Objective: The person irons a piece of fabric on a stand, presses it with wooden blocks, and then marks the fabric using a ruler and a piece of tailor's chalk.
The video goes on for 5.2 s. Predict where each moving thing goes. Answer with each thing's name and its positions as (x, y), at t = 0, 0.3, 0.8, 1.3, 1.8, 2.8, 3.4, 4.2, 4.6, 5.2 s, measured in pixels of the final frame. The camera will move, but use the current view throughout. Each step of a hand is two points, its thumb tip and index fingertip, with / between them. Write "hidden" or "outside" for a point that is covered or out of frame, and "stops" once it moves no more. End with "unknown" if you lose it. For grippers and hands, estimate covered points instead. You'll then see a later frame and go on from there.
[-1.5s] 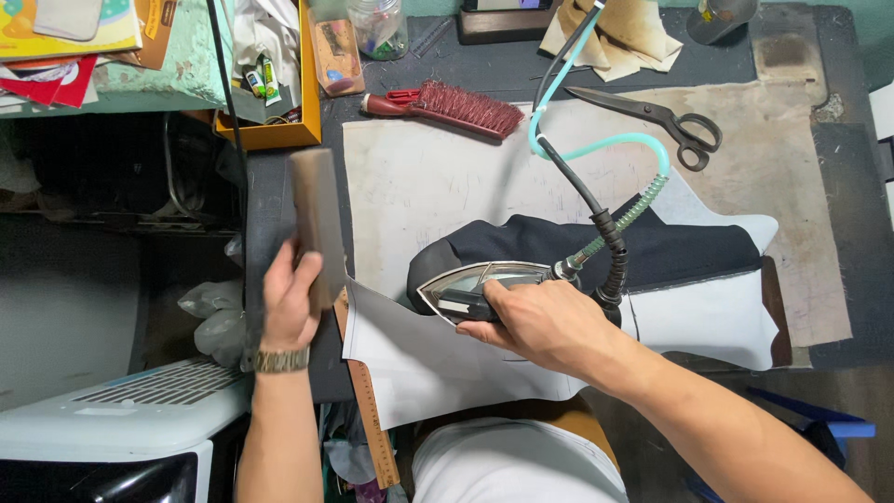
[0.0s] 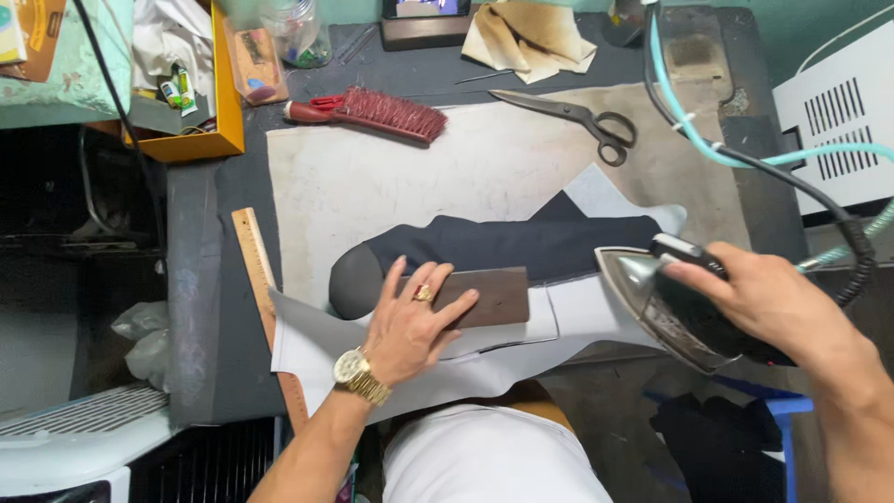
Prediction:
steam iron: (684, 305) (805, 248) (775, 192) (765, 187) stops
dark wooden block: (468, 299) (460, 299) (441, 303) (388, 305) (224, 359) (247, 364) (247, 364) (247, 364) (247, 364) (312, 299)
navy and white fabric piece: (510, 286) (510, 286) (510, 286) (510, 286) (507, 291) (543, 255) (516, 250) (513, 255) (519, 256) (528, 254)
left hand: (457, 328)/(474, 293) (436, 337)/(452, 295) (418, 341)/(432, 300) (379, 342)/(380, 298) (251, 384)/(213, 361) (481, 218)/(478, 177) (427, 261)/(393, 222) (400, 316)/(386, 301) (376, 308)/(350, 284) (355, 310)/(299, 277)
right hand: (670, 269)/(708, 289) (811, 197)/(832, 240) (791, 158)/(807, 150) (757, 216)/(775, 185) (661, 208)/(659, 235) (710, 385)/(699, 376) (589, 265)/(601, 243) (591, 282)/(603, 253) (619, 290)/(629, 262) (443, 326)/(445, 303)

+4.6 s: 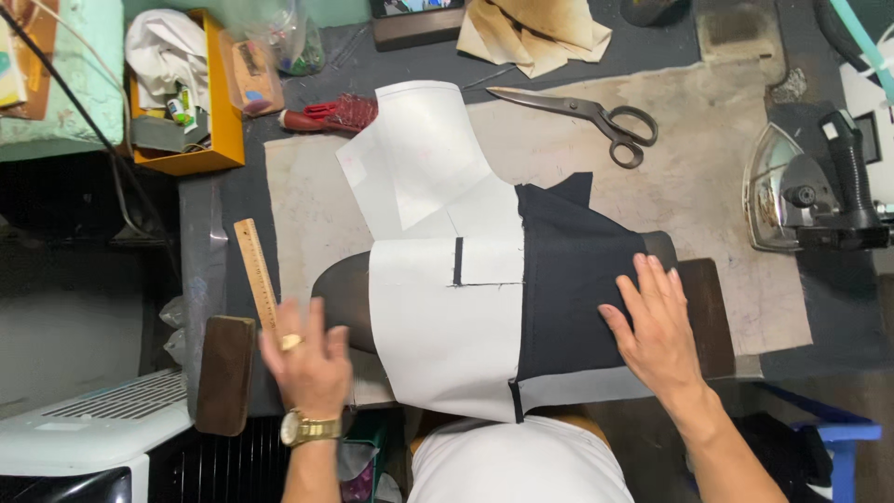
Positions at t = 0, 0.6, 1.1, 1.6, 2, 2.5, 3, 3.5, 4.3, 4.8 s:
dark wooden block: (225, 374) (278, 318) (373, 285) stops
dark wooden block: (705, 317) (705, 317) (705, 317) (745, 292) (551, 351) (445, 341) (446, 339) (552, 289) (635, 289) (645, 287)
left hand: (341, 326)/(319, 300) (318, 329)/(262, 298) (450, 294)/(437, 272) (740, 369)/(745, 343) (572, 401)/(517, 338) (475, 370)/(419, 353) (482, 367)/(427, 345) (585, 326)/(543, 296) (636, 313)/(615, 284) (460, 297)/(458, 275)
right hand: (605, 310)/(619, 279) (404, 348)/(406, 324) (681, 291)/(691, 273) (740, 331)/(753, 291) (619, 313)/(617, 308) (554, 312)/(567, 296) (577, 323)/(591, 301) (633, 331)/(640, 310) (697, 303)/(700, 295) (507, 299)/(513, 292)

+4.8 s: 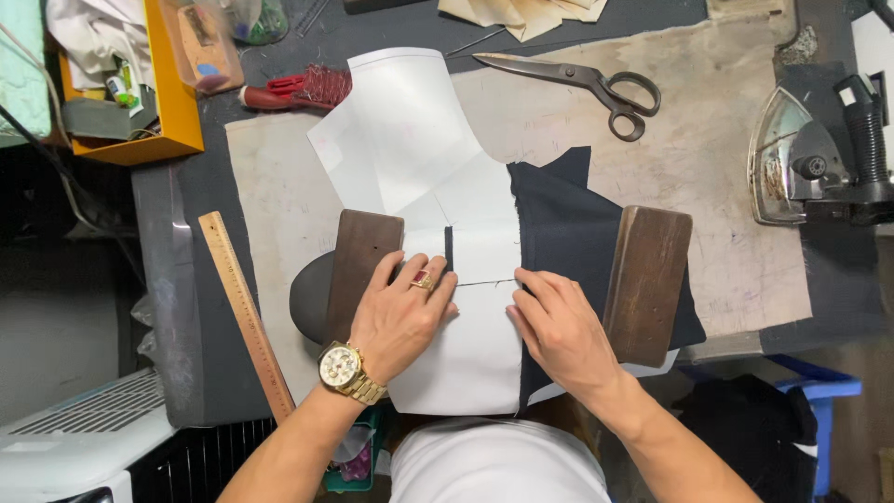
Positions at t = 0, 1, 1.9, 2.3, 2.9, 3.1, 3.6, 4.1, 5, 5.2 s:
white interfacing tape strip: hidden hidden hidden hidden hidden hidden hidden outside (485, 261) (493, 271)
left hand: (458, 300)/(455, 275) (454, 289)/(453, 285) (294, 165)/(301, 149) (215, 31)/(204, 0) outside outside outside outside (428, 258)/(435, 269) (436, 267)/(447, 287)
right hand: (511, 302)/(517, 295) (527, 292)/(533, 273) (520, 300)/(529, 285) (554, 263)/(557, 252) (574, 253)/(577, 237) (604, 260)/(613, 247) (648, 294)/(658, 279) (607, 234)/(596, 228) (557, 262)/(569, 242) (561, 271)/(567, 253)

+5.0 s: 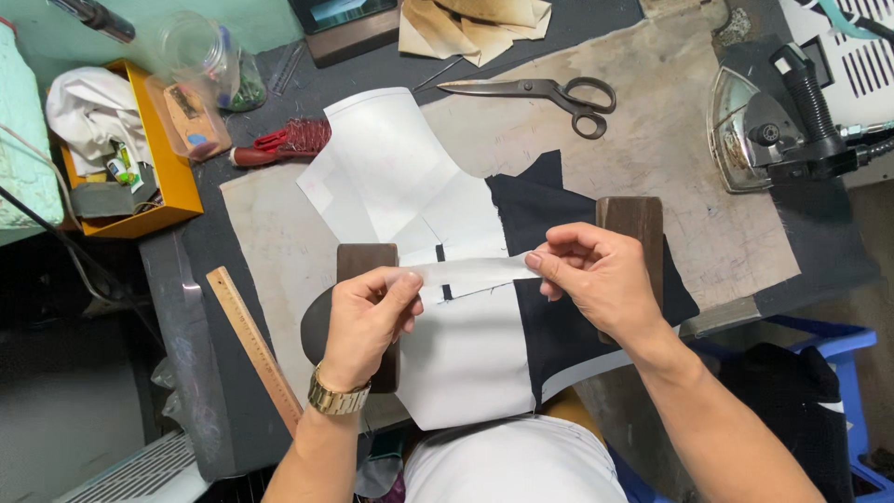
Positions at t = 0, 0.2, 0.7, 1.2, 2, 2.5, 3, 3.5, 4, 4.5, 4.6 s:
steam iron: (775, 129) (775, 129) (775, 129) (775, 129) (764, 133) (799, 277) (566, 327) (567, 297) (560, 312) (568, 300) (568, 300)
white interfacing tape strip: (472, 271) (483, 279) (486, 288) (484, 289) (482, 291) (482, 291) (482, 291) (482, 291) (482, 291) (469, 287) (487, 284)
left hand: (416, 275)/(425, 284) (425, 282)/(439, 300) (442, 298)/(437, 310) (489, 331)/(459, 297) (433, 339)/(427, 312) (426, 333)/(432, 305) (427, 344)/(421, 308) (424, 341)/(422, 308) (427, 310)/(419, 307) (435, 289)/(433, 292) (435, 285)/(442, 278)
right hand: (534, 260)/(543, 240) (542, 268)/(546, 251) (538, 272)/(541, 261) (535, 273)/(538, 268) (770, 112)/(787, 108) (875, 200)/outside (549, 279)/(550, 286) (539, 241)/(561, 245) (544, 266)/(582, 239) (480, 303)/(473, 292) (502, 304)/(496, 291)

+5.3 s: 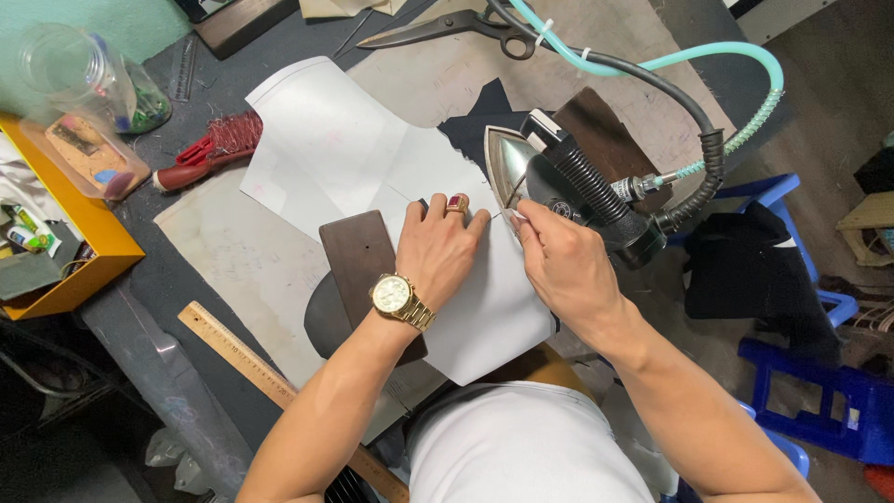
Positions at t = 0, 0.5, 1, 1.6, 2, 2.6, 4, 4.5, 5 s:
steam iron: (570, 196) (570, 196) (570, 196) (570, 196) (561, 204) (529, 205) (534, 219) stops
dark wooden block: (366, 279) (366, 279) (366, 279) (366, 279) (366, 279) (366, 279) (324, 302) (246, 318) (251, 326)
white interfacing tape strip: (506, 217) (505, 217) (490, 224) (475, 231) (471, 235) (471, 235) (465, 255) stops
left hand: (468, 230)/(479, 220) (484, 239)/(486, 219) (454, 252)/(452, 244) (438, 252)/(453, 243) (435, 250)/(452, 241) (438, 250)/(450, 245) (348, 278)/(340, 235) (298, 243)/(302, 218) (419, 241)/(433, 224)
right hand: (521, 223)/(514, 214) (521, 223)/(512, 212) (504, 236)/(494, 228) (483, 275)/(458, 253) (541, 170)/(559, 134) (501, 164)/(519, 132) (468, 263)/(464, 262) (475, 265)/(469, 267) (478, 260)/(466, 264)

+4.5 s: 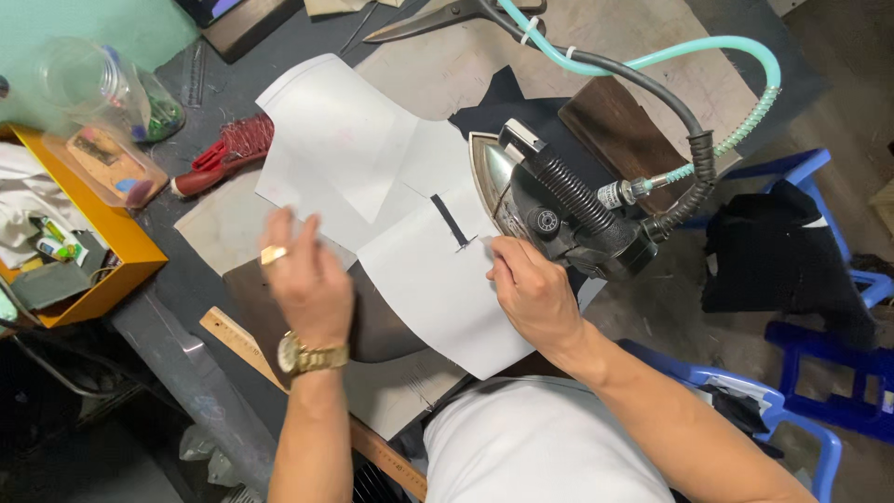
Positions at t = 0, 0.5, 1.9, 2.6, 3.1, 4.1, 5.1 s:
steam iron: (556, 207) (556, 207) (556, 207) (543, 209) (548, 223) (528, 217) (496, 226)
left hand: (317, 240)/(320, 215) (437, 234)/(451, 215) (438, 244)/(451, 219) (438, 251)/(448, 219) (443, 249)/(455, 216) (431, 244)/(444, 190) (293, 283)/(278, 263)
right hand: (495, 256)/(489, 258) (498, 251)/(486, 255) (452, 302)/(438, 288) (556, 270)/(562, 227) (535, 210)/(544, 198) (518, 253)/(528, 218) (484, 265)/(511, 222)

